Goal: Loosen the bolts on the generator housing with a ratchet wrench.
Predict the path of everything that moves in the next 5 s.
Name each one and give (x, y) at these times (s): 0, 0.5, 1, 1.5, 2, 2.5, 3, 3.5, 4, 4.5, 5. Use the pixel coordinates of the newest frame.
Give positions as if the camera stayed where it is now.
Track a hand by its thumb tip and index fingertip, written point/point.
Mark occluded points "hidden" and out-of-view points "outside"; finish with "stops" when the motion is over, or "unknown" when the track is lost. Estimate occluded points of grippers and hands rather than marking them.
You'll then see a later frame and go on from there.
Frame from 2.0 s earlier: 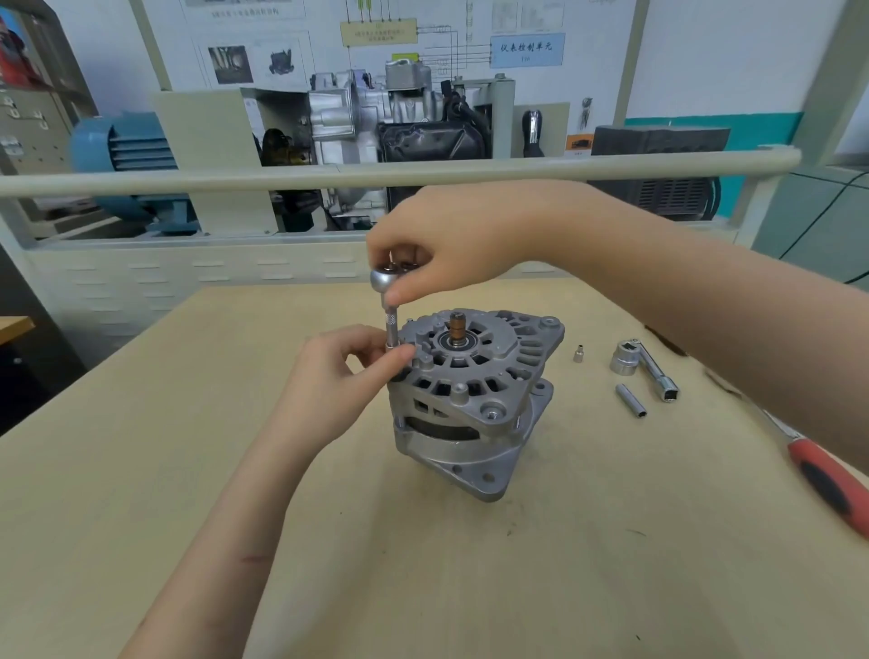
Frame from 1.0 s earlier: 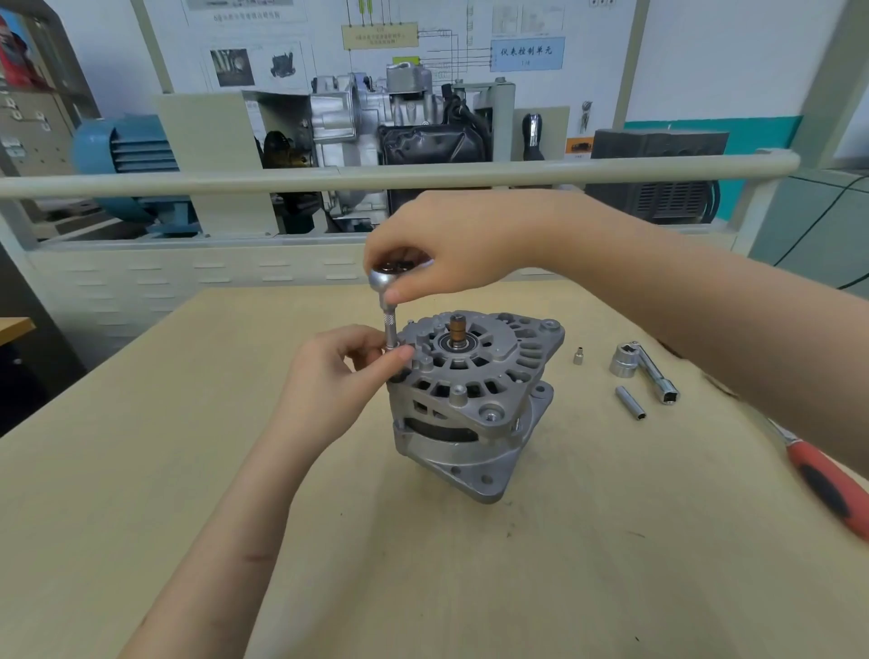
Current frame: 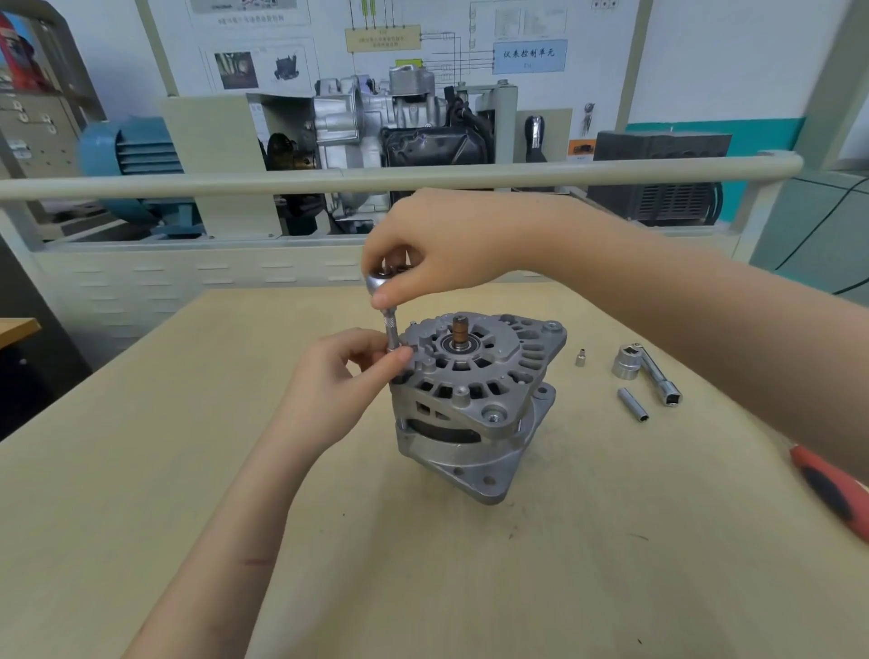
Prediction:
green-handled ratchet wrench: (386, 283) (479, 288) (480, 293) (481, 282) (482, 286) (481, 286) (478, 286) (483, 284) (485, 284) (484, 284) (386, 276)
left hand: (409, 346)/(403, 368) (416, 343)/(389, 367) (416, 344)/(387, 368) (416, 349)/(388, 371) (418, 344)/(388, 369) (419, 343)/(391, 374) (417, 348)/(391, 366) (422, 347)/(397, 370) (407, 353)/(389, 363) (403, 348)/(383, 363) (406, 350)/(395, 367)
right hand: (359, 295)/(373, 286) (366, 287)/(417, 280) (371, 285)/(428, 273) (368, 288)/(415, 279) (370, 287)/(414, 276) (366, 286)/(411, 275) (364, 286)/(411, 276) (367, 287)/(413, 272) (378, 288)/(412, 271) (375, 287)/(409, 271) (361, 288)/(400, 277)

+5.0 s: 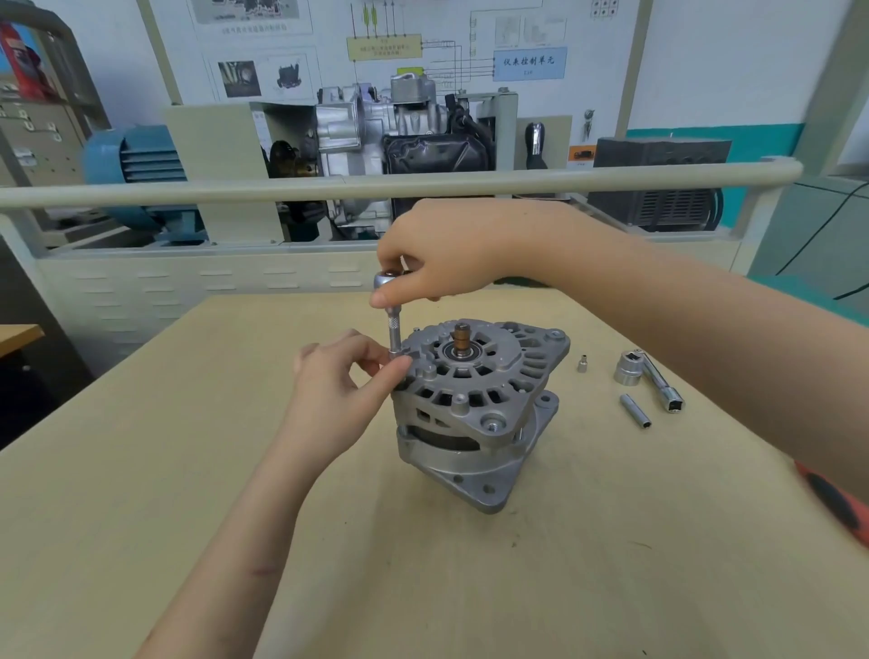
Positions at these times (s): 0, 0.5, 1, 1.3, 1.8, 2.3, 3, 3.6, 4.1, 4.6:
green-handled ratchet wrench: (388, 284) (398, 285) (437, 287) (455, 285) (494, 273) (501, 278) (529, 282) (514, 252) (522, 252) (507, 248)
silver generator: (471, 409) (473, 408) (477, 402) (471, 406) (474, 406) (471, 404) (470, 392) (469, 357) (477, 353) (477, 352)
long steel bolt: hidden hidden (440, 435) (433, 435) (472, 438) (473, 437) hidden hidden (478, 378) (475, 375)
left hand: (408, 357)/(397, 375) (424, 356)/(399, 381) (461, 369)/(433, 387) (454, 375)/(435, 385) (476, 381)/(485, 389) (488, 395)/(503, 380) (504, 422)/(476, 381) (494, 379)/(478, 343) (482, 340)/(488, 337) (484, 325)/(486, 335)
right hand: (363, 296)/(402, 285) (371, 298)/(394, 293) (414, 310)/(388, 296) (412, 303)/(467, 243) (481, 280)/(459, 270) (508, 282)/(458, 291) (519, 279)/(472, 285) (502, 248)/(476, 253) (511, 247)/(474, 248) (502, 246)/(470, 249)

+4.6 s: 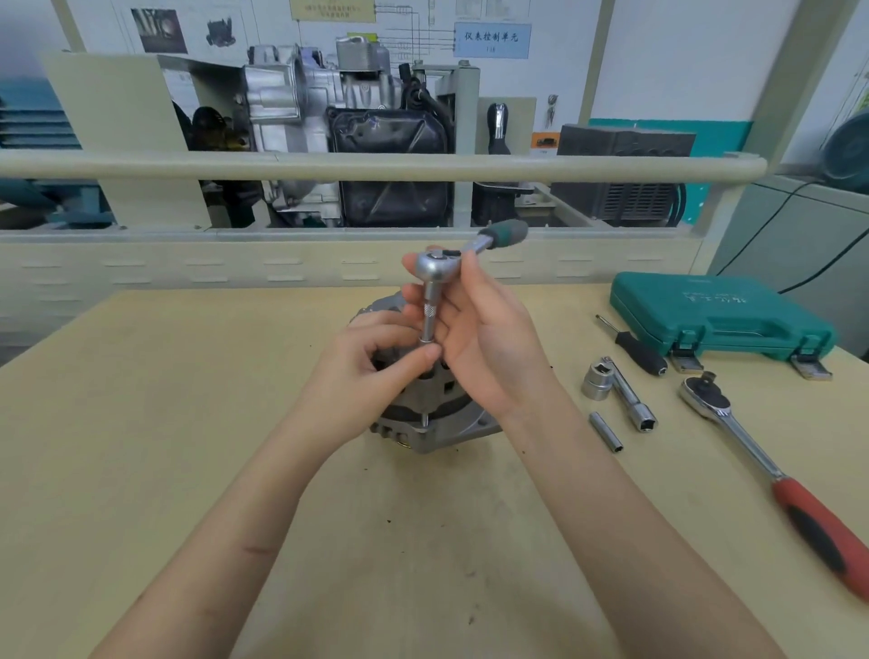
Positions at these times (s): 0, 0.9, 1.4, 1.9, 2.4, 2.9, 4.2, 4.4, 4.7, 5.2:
green-handled ratchet wrench: (464, 254) (470, 254) (494, 266) (492, 265) (478, 257) (473, 256) (510, 270) (454, 248) (505, 267) (498, 265)
left hand: (437, 348)/(439, 363) (435, 343)/(436, 355) (447, 345)/(438, 356) (442, 347)/(435, 359) (446, 353)/(434, 351) (436, 355)/(422, 356) (440, 350)/(430, 366) (444, 350)/(439, 363) (441, 352)/(428, 369) (448, 352)/(429, 363)
right hand: (459, 251)/(418, 255) (454, 254)/(423, 251) (446, 260)/(427, 251) (437, 256)/(419, 252) (449, 252)/(409, 258) (452, 251)/(407, 260) (435, 260)/(430, 258) (456, 243)/(400, 261) (435, 260)/(429, 260) (431, 260)/(422, 261)

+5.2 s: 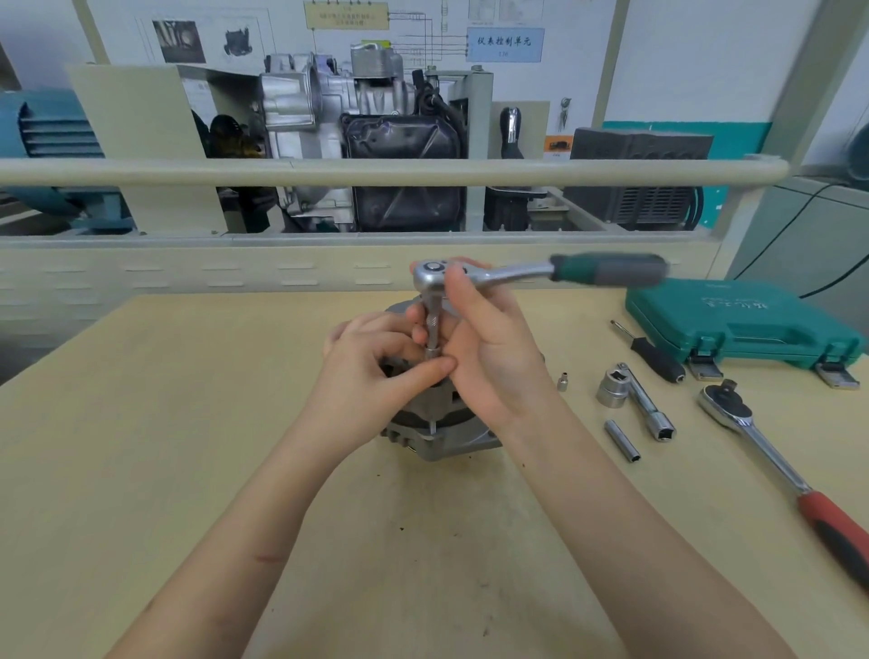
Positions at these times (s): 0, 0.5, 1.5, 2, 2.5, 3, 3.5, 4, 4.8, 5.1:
green-handled ratchet wrench: (513, 272) (497, 266) (499, 267) (477, 257) (461, 255) (484, 265) (447, 267) (454, 272) (430, 273) (511, 304)
long steel bolt: (433, 421) (431, 421) (426, 419) (421, 419) (420, 420) (419, 419) (409, 418) (406, 421) (416, 421) (414, 421)
left hand: (462, 359)/(442, 370) (467, 364)/(441, 376) (461, 355)/(438, 375) (445, 348)/(437, 374) (444, 350)/(409, 383) (432, 346)/(437, 356) (433, 347)/(424, 353) (447, 335)/(385, 372) (459, 353)/(388, 378) (441, 338)/(388, 380)
right hand: (446, 267)/(436, 268) (445, 267)/(425, 268) (452, 259)/(428, 257) (450, 261)/(414, 259) (445, 261)/(404, 266) (442, 262)/(408, 274) (414, 289)/(401, 267) (401, 292)/(421, 277) (399, 294)/(419, 275) (390, 296)/(461, 278)

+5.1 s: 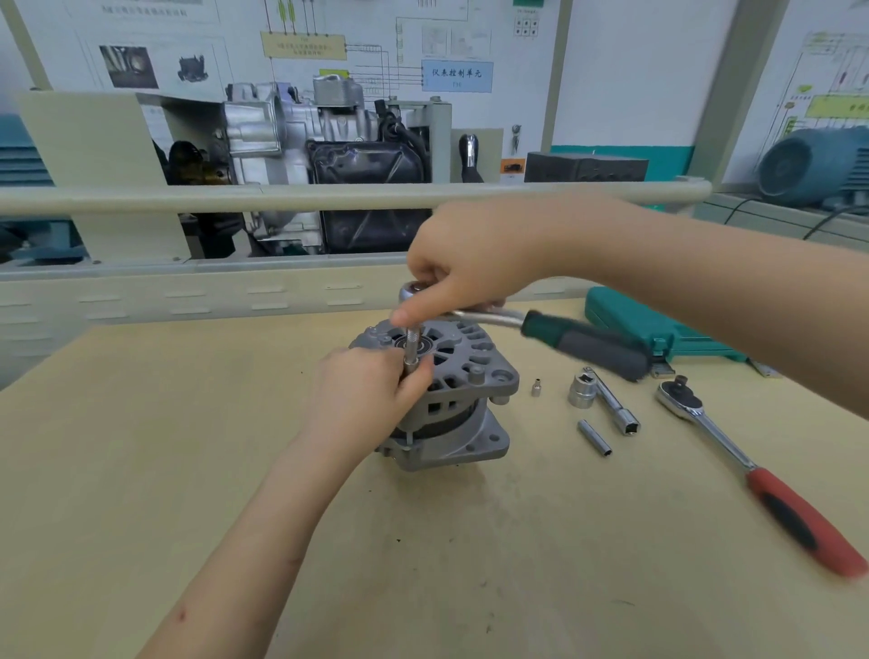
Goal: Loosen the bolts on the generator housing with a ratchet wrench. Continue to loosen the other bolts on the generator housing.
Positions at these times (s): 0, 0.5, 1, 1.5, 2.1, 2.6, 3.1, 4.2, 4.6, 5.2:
green-handled ratchet wrench: (494, 317) (489, 321) (487, 310) (455, 292) (399, 218) (585, 342) (589, 444) (598, 455) stops
long steel bolt: (409, 432) (408, 435) (408, 438) (394, 437) (365, 385) (278, 393) (282, 410) (261, 475) (264, 475) (269, 458)
left hand: (428, 352)/(383, 394) (434, 360)/(384, 397) (436, 352)/(383, 391) (421, 371)/(400, 372) (407, 314)/(382, 338) (314, 316)/(302, 344) (308, 348)/(299, 369) (285, 445)/(275, 443) (286, 444)/(276, 442) (288, 340)/(312, 348)
right hand: (384, 315)/(446, 295) (376, 318)/(438, 296) (373, 311)/(444, 287) (392, 307)/(412, 292) (365, 227)/(365, 210) (551, 301)/(528, 291) (583, 374)/(547, 380) (596, 384)/(555, 390) stops

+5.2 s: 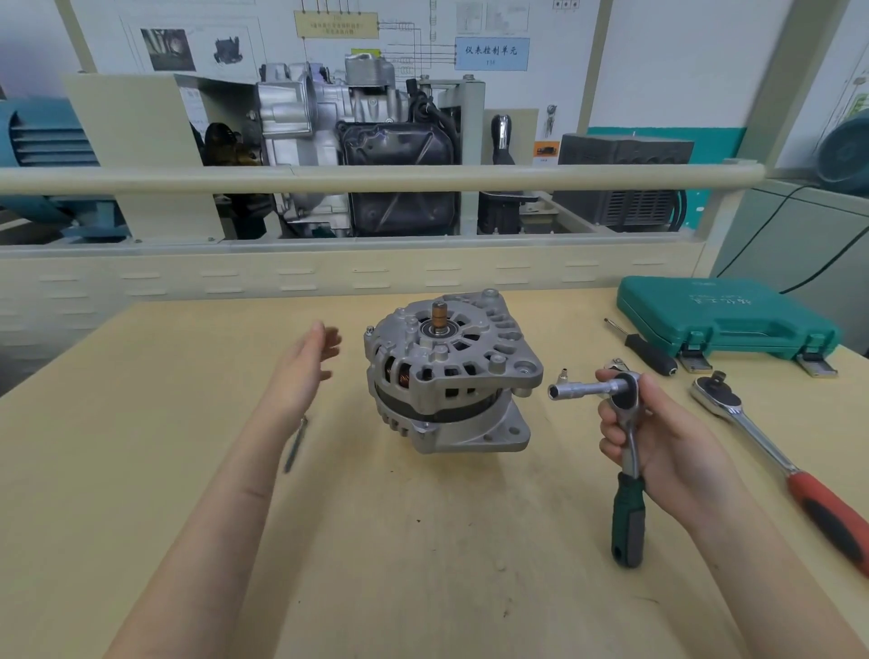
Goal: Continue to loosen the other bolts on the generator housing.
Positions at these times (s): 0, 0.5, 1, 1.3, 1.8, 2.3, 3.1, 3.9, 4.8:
green-handled ratchet wrench: (629, 450) (634, 447) (633, 385) (509, 292) (484, 287) (469, 291) (467, 288) (468, 289) (454, 293)
long steel bolt: (369, 357) (369, 357) (369, 357) (369, 357) (369, 357) (369, 357) (451, 414) (448, 416) (441, 415)
left hand: (316, 320)/(338, 329) (326, 300)/(367, 339) (402, 329)/(354, 292) (401, 328)/(351, 290) (404, 328)/(354, 292) (410, 322)/(381, 285) (461, 366)/(459, 372) (466, 373)/(470, 367) (457, 367)/(467, 365)
right hand: (632, 376)/(587, 379) (638, 376)/(589, 376) (611, 331)/(579, 330) (473, 295)/(472, 302) (452, 297)/(456, 291) (445, 313)/(433, 308) (426, 309)/(469, 307) (423, 313)/(475, 304) (424, 315)/(419, 307)

